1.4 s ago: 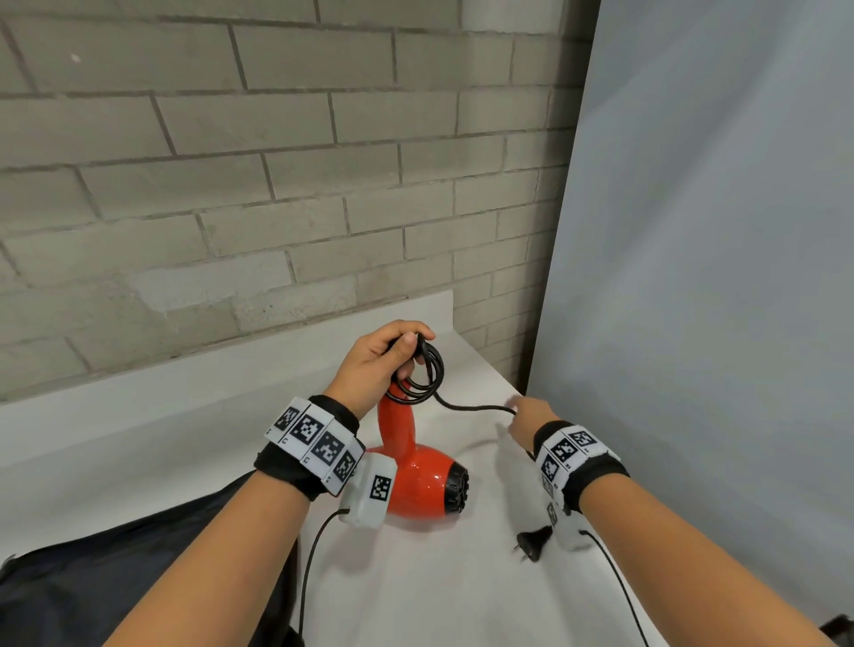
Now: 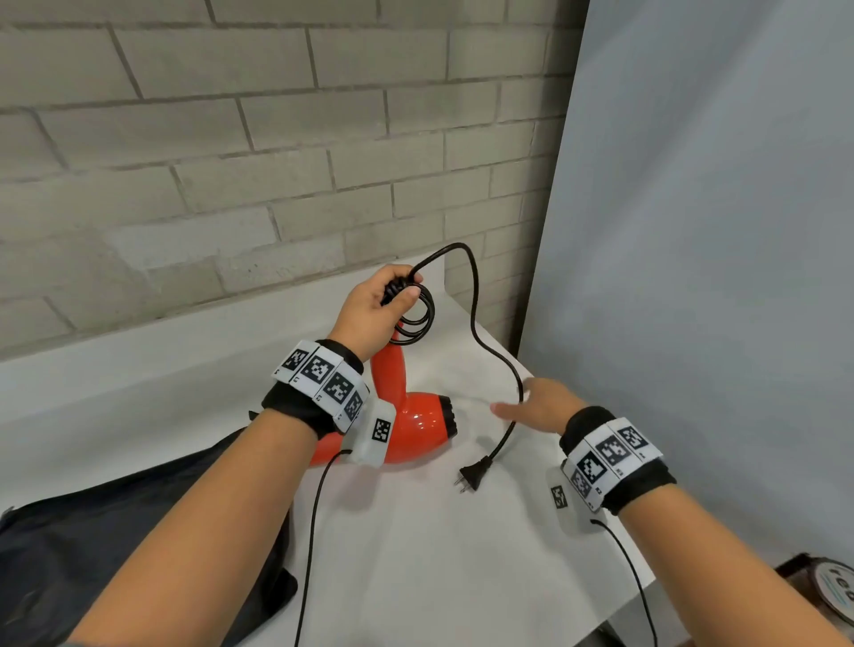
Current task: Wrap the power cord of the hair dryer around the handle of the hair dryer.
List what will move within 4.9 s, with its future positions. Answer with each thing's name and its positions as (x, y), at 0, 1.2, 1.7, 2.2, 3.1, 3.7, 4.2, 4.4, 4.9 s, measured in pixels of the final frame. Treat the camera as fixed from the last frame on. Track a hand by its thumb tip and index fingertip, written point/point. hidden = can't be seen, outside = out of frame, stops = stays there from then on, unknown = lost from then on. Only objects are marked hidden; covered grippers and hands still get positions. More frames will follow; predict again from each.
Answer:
left hand: (414, 287)/(422, 277) (423, 274)/(430, 276) (436, 288)/(444, 284) (416, 276)/(434, 257) (418, 282)/(431, 299) (430, 299)/(439, 282) (427, 294)/(429, 286) (425, 290)/(426, 283) (417, 287)/(417, 279)
right hand: (491, 406)/(513, 397) (443, 313)/(464, 293) (437, 301)/(431, 282) (503, 388)/(497, 402) (475, 358)/(461, 351) (459, 273)/(453, 280) (479, 325)/(475, 327) (472, 420)/(465, 401) (493, 390)/(499, 398)

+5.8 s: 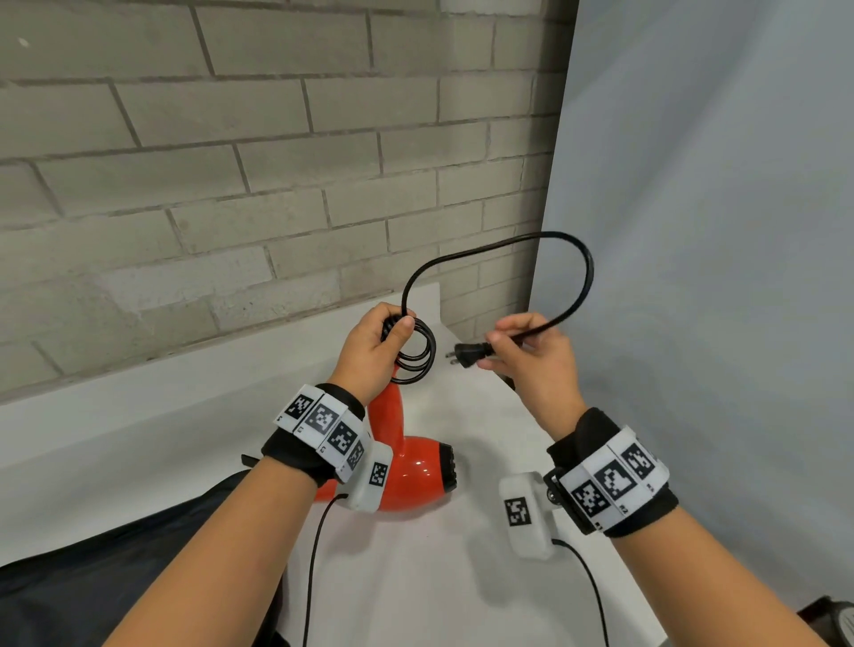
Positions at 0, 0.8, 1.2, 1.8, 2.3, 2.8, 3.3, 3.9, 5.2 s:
red hair dryer: (403, 467) (414, 480) (421, 481) (411, 477) (405, 476) (399, 478) (399, 479) (403, 474) (402, 469)
black power cord: (416, 344) (435, 354) (452, 357) (427, 360) (417, 365) (419, 369) (417, 361) (417, 354) (419, 347)
left hand: (407, 314)/(414, 314) (423, 309)/(442, 323) (451, 328)/(463, 333) (411, 314)/(429, 313) (416, 318)/(433, 328) (432, 350)/(443, 321) (423, 335)/(431, 329) (413, 321)/(423, 321) (410, 319)/(423, 320)
right hand: (492, 336)/(496, 333) (435, 362)/(450, 363) (453, 348)/(454, 311) (493, 443)/(486, 439) (468, 386)/(449, 396) (470, 310)/(462, 328) (480, 361)/(489, 378) (507, 369)/(503, 369) (417, 357)/(418, 339)

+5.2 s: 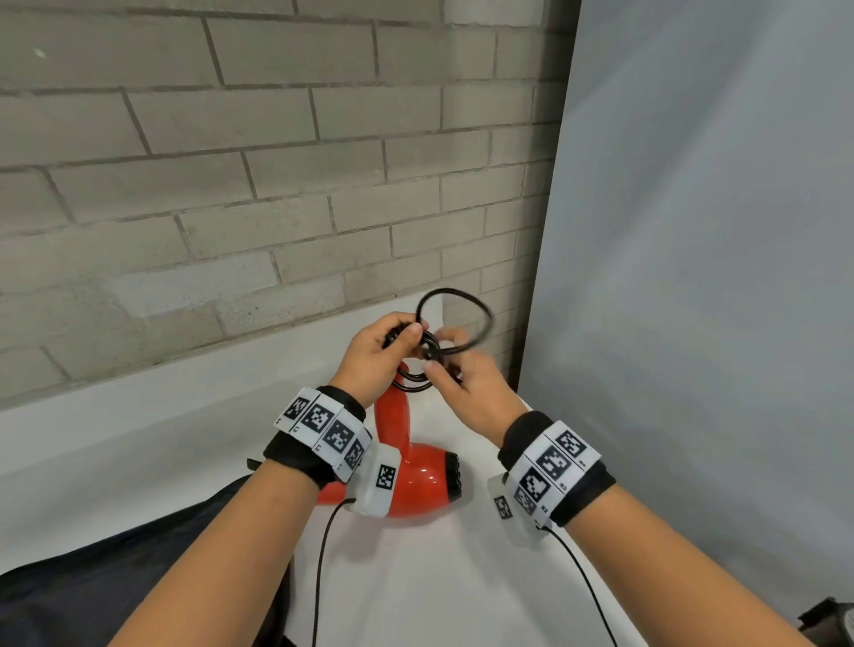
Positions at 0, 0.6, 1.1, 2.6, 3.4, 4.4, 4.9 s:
black power cord: (426, 351) (420, 365) (419, 368) (421, 374) (415, 367) (420, 352) (431, 347)
left hand: (417, 323)/(430, 324) (425, 336)/(437, 332) (425, 345)/(443, 333) (434, 358)/(449, 336) (425, 343)/(434, 328) (418, 320)/(427, 311) (418, 315)/(430, 314)
right hand: (424, 360)/(425, 342) (433, 384)/(424, 362) (420, 360)/(414, 366) (448, 315)/(433, 316) (432, 357)/(431, 340) (518, 424)/(522, 436) (433, 359)/(446, 349)

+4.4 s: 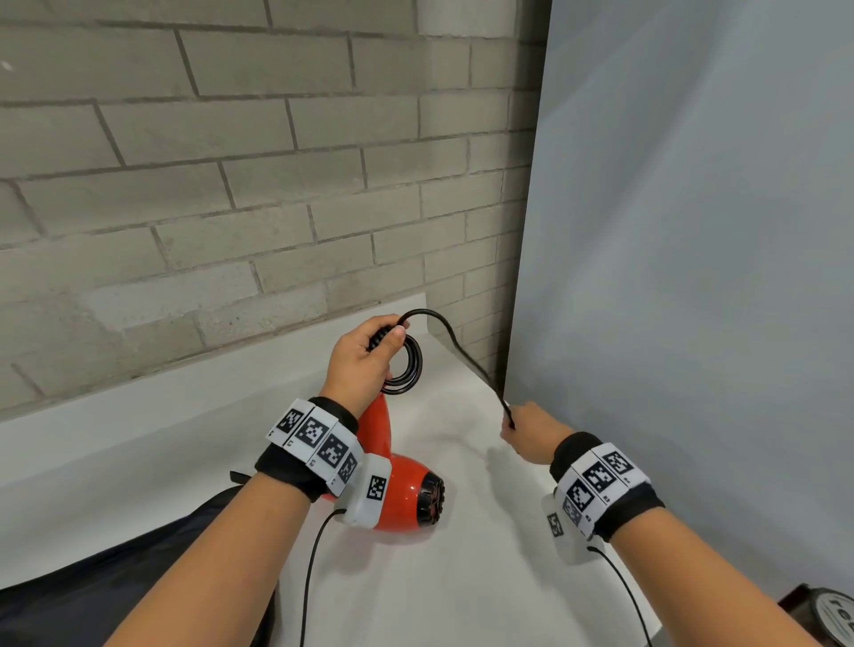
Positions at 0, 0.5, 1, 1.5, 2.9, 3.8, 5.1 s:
black power cord: (402, 358) (411, 353) (422, 356) (402, 366) (407, 356) (391, 340) (406, 344)
left hand: (398, 326)/(406, 317) (397, 321)/(410, 320) (424, 336)/(435, 325) (392, 330)/(410, 324) (404, 336)/(416, 317) (382, 318)/(391, 311) (407, 327)/(416, 304)
right hand: (501, 426)/(505, 438) (413, 365)/(425, 354) (417, 353)/(426, 346) (463, 412)/(462, 424) (431, 303)/(423, 313) (474, 407)/(474, 410) (413, 330)/(431, 340)

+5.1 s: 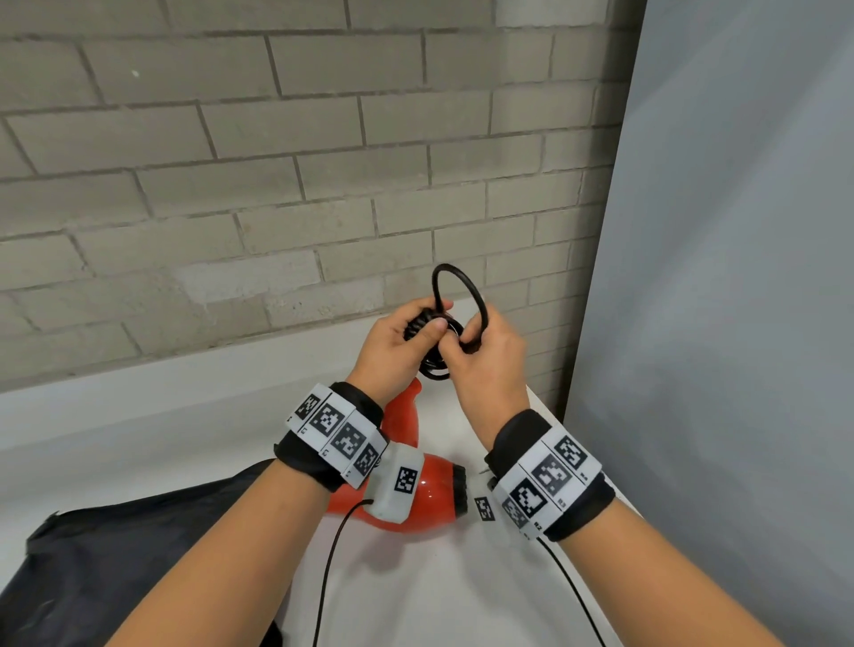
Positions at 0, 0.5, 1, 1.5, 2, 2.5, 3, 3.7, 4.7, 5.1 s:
red hair dryer: (426, 482) (423, 479) (436, 480) (416, 484) (411, 495) (396, 506) (410, 498) (417, 500) (418, 492) (410, 496)
black power cord: (436, 337) (431, 335) (440, 342) (426, 359) (431, 356) (424, 352) (425, 347) (436, 350) stops
left hand: (439, 320)/(451, 296) (426, 312)/(440, 298) (431, 318)/(444, 295) (423, 322)/(438, 324) (435, 328)/(445, 310) (430, 329)/(442, 310) (416, 317)/(421, 303) (433, 318)/(446, 314) (433, 322)/(444, 308) (427, 321)/(443, 298)
right hand: (446, 324)/(461, 336) (426, 339)/(428, 338) (481, 379)/(456, 354) (501, 328)/(492, 340) (454, 252)/(447, 264) (417, 289)/(405, 301) (493, 380)/(486, 379) (432, 355)/(447, 365) (427, 355)/(439, 329) (429, 346)/(426, 306)

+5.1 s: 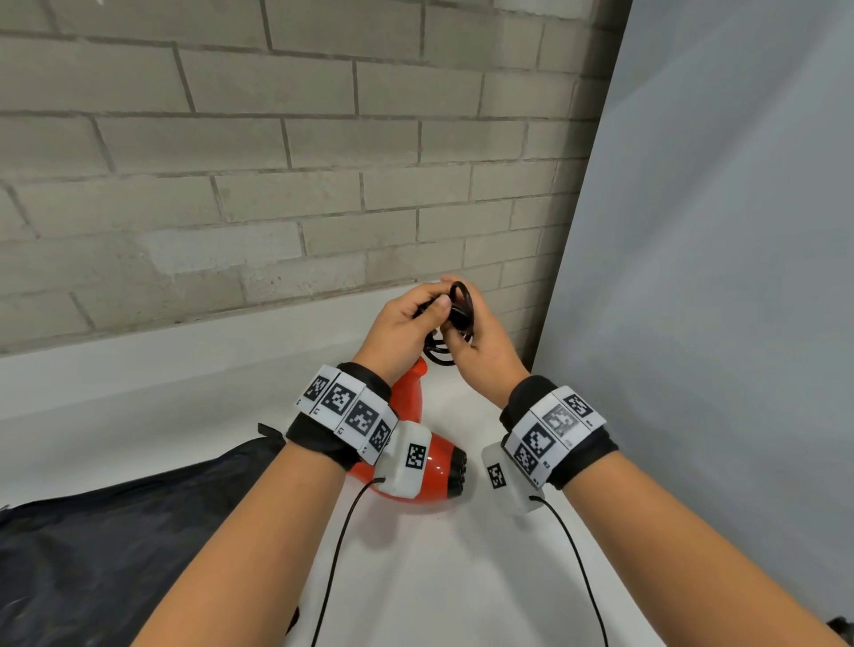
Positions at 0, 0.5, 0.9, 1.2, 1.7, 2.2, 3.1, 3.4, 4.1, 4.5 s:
black power cord: (450, 324) (452, 341) (458, 344) (461, 346) (445, 324) (457, 327) (451, 334) (452, 336) (455, 345) (454, 354)
left hand: (446, 296)/(462, 274) (464, 313)/(472, 310) (479, 324)/(480, 316) (477, 333)/(487, 293) (449, 302)/(457, 287) (455, 302)/(467, 293) (452, 304)/(460, 289) (453, 301)/(467, 298) (477, 344)/(481, 319) (476, 327)/(485, 309)
right hand: (442, 321)/(438, 282) (497, 354)/(477, 355) (501, 308)/(499, 319) (507, 282)/(507, 288) (500, 336)/(484, 327) (465, 323)/(479, 303) (445, 335)/(461, 340) (444, 340)/(456, 342) (471, 352)/(462, 366) (492, 330)/(492, 331)

